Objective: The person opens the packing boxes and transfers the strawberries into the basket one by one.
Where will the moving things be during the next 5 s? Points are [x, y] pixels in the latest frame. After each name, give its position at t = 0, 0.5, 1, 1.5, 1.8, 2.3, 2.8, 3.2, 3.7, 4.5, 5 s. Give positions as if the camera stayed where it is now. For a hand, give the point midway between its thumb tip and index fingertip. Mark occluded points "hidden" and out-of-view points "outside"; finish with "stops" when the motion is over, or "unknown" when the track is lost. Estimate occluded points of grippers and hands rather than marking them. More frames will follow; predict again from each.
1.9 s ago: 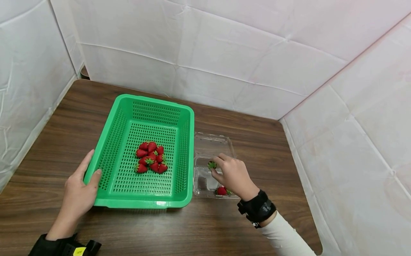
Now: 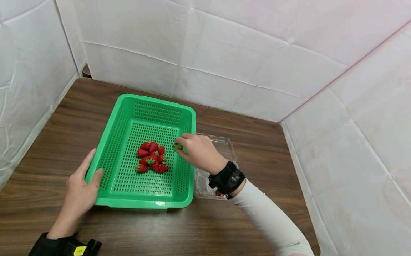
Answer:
red strawberry: [178, 146] [170, 146] [164, 148] [160, 151] [158, 152] [158, 154] [158, 155] stops
right hand: [179, 147] [172, 149] [168, 147] [169, 146] [168, 147] [167, 149] [167, 150] [169, 149] [170, 148] [197, 155] [211, 161]

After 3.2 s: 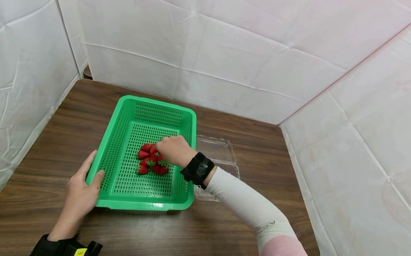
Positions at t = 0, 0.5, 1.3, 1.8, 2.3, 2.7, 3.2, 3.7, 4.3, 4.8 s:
red strawberry: hidden hidden hidden [229, 192] [229, 192] [229, 192] [228, 190] [227, 189] [228, 186] [226, 179]
right hand: [169, 151] [171, 150] [198, 157] [211, 163] [221, 174] [227, 179] [229, 186] [231, 188] [230, 186] [230, 179]

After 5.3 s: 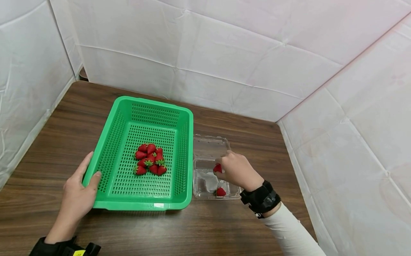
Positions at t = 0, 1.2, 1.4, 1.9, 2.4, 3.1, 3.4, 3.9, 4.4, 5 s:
red strawberry: [218, 169] [191, 156] [186, 155] [175, 153] [166, 152] [153, 151] [148, 152] stops
right hand: [221, 170] [195, 157] [190, 156] [180, 154] [171, 155] [160, 151] [156, 151] [155, 151] [157, 150] [163, 148]

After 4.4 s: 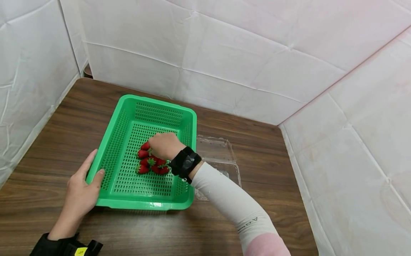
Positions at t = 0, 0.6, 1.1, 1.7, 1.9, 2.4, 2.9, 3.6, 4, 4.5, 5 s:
right hand: [160, 150] [166, 148] [174, 149] [190, 153] [196, 154] [211, 163] [221, 175] [222, 185] [221, 187] [222, 191] [223, 191]

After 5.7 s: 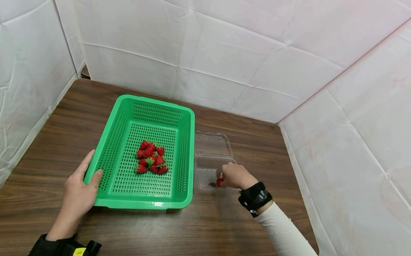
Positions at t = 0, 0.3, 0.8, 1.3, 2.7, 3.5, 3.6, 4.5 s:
red strawberry: [220, 182] [218, 176] [214, 166] [201, 154] [161, 149] hidden hidden [155, 155]
right hand: [220, 180] [219, 174] [214, 166] [204, 155] [166, 150] [159, 153] [159, 152] [168, 151]

